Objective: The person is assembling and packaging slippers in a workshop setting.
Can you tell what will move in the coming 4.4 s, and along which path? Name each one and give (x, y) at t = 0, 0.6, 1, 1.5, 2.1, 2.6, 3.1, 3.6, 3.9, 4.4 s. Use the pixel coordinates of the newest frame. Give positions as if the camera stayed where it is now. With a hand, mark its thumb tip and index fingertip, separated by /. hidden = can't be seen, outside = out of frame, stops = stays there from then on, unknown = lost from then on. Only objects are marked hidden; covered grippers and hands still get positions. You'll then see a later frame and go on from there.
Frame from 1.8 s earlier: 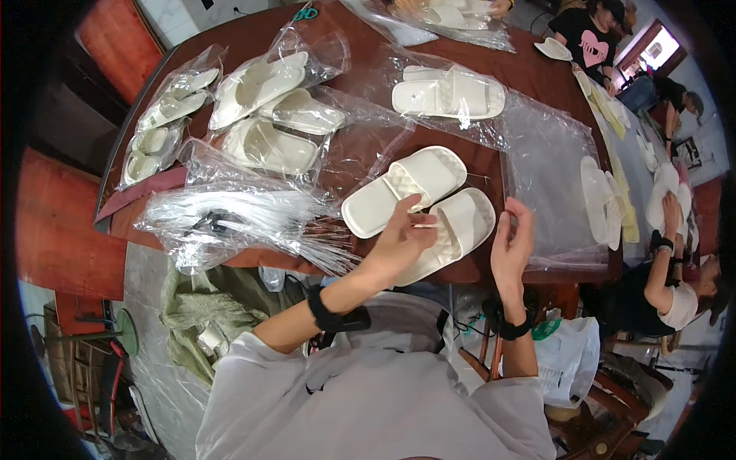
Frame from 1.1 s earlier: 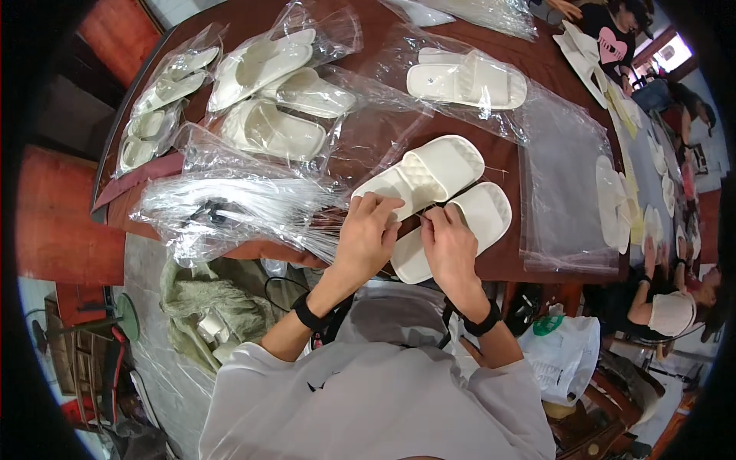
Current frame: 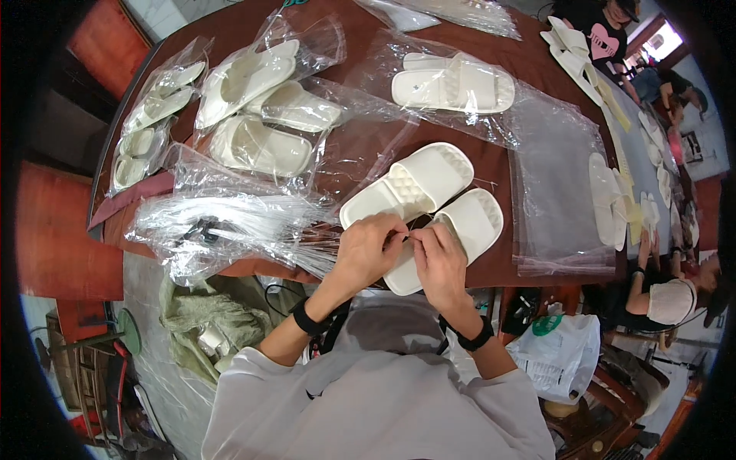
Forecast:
white slide slipper: (408, 187) (415, 194) (422, 213) (425, 208) (538, 241) (624, 213) (604, 168) (626, 176) stops
white slide slipper: (452, 238) (458, 239) (472, 225) (480, 214) (578, 204) (642, 212) (620, 174) (631, 185) stops
white slide slipper: (452, 90) (452, 90) (452, 90) (452, 90) (452, 90) (452, 90) (452, 90) (452, 90) (452, 90) (434, 97)
clear plastic bag: (444, 87) (444, 87) (444, 87) (444, 87) (444, 87) (444, 87) (444, 87) (444, 87) (444, 87) (426, 89)
left hand: (401, 236)/(401, 225) (395, 243)/(374, 190) (407, 274)/(392, 227) (405, 262)/(399, 222) (422, 245)/(432, 222) (515, 276)/(531, 243) (518, 279)/(530, 245) (524, 278)/(537, 236) (520, 266)/(523, 225) (451, 135)/(463, 145)
right hand: (415, 241)/(418, 235) (480, 241)/(490, 209) (486, 235)/(499, 206) (441, 211)/(457, 210) (553, 241)/(558, 220) (636, 211)/(636, 213) (614, 164)/(615, 169) (576, 204)/(576, 194) (515, 166)/(525, 151) (461, 129)/(462, 127)

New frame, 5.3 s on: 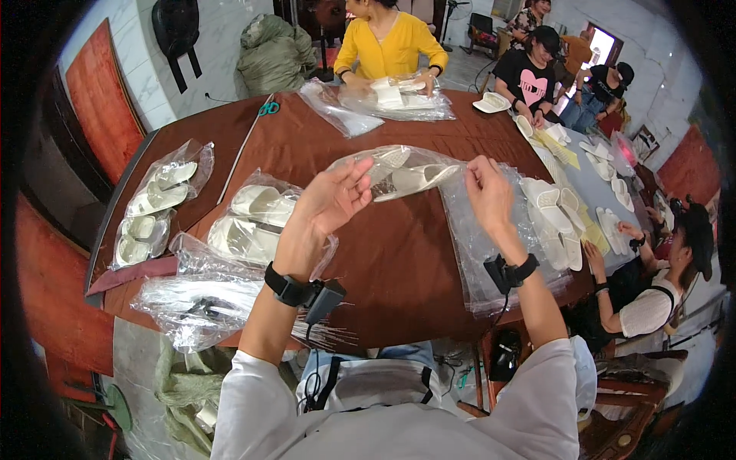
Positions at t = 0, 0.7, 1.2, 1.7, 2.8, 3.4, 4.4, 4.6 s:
white slide slipper: (382, 169) (385, 201) (357, 284) stops
white slide slipper: (419, 178) (424, 209) (410, 293) stops
clear plastic bag: (400, 174) (449, 126) (435, 358) (427, 374) (482, 374) (444, 277) (477, 270) (476, 261)
left hand: (349, 161)/(357, 159) (346, 109)/(383, 101) (378, 395)/(401, 380) (412, 412)/(434, 399) (478, 346)/(464, 357) (409, 229)/(400, 231) (414, 210)/(408, 217) (423, 196)/(421, 198)
right hand: (471, 170)/(474, 168) (546, 141)/(551, 134) (473, 300)/(450, 297) (474, 286)/(470, 273) (535, 280)/(527, 245) (483, 283)/(482, 287) (547, 287)/(547, 286) (551, 279)/(551, 278)

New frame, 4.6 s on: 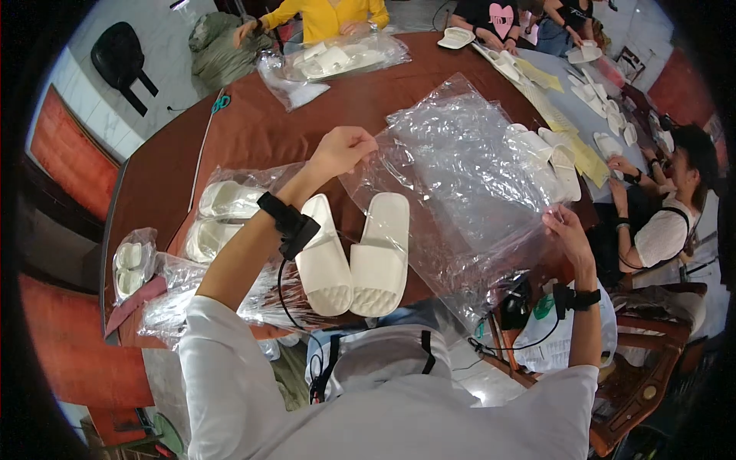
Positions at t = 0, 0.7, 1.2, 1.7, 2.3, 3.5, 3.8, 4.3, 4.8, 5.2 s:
white slide slipper: (323, 258) (323, 258) (323, 258) (323, 263) (339, 268) (336, 270) stops
clear plastic bag: (454, 207) (491, 192) (483, 181) (469, 177) stops
left hand: (375, 149)/(376, 152) (452, 215)/(460, 187) (418, 218)/(421, 186) (319, 293)/(310, 251) (342, 298)/(331, 254) (346, 233)/(349, 232) (350, 235)/(352, 235) (352, 238)/(352, 237) (328, 276)/(319, 250) (332, 280)/(321, 259)
right hand: (545, 215)/(545, 214) (560, 192)/(569, 184) (507, 206)/(512, 189) (371, 261)/(363, 241) (378, 236)/(373, 232) (363, 237)/(364, 226) (362, 240)/(364, 233) (365, 237)/(367, 231) (382, 261)/(379, 247) (373, 260)/(367, 248)

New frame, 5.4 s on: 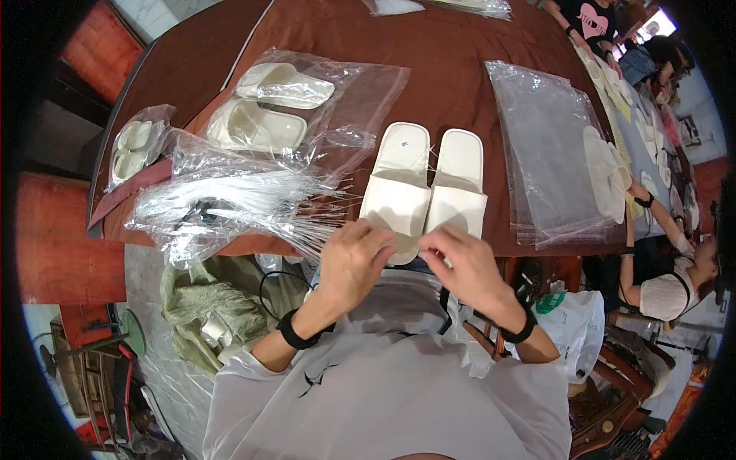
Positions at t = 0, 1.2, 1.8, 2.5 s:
left hand: (388, 252)/(387, 238) (395, 261)/(394, 256) (442, 258)/(449, 245) (430, 254)/(442, 240)
right hand: (426, 254)/(428, 247) (420, 266)/(425, 263) (469, 258)/(477, 256) (471, 230)/(487, 213)

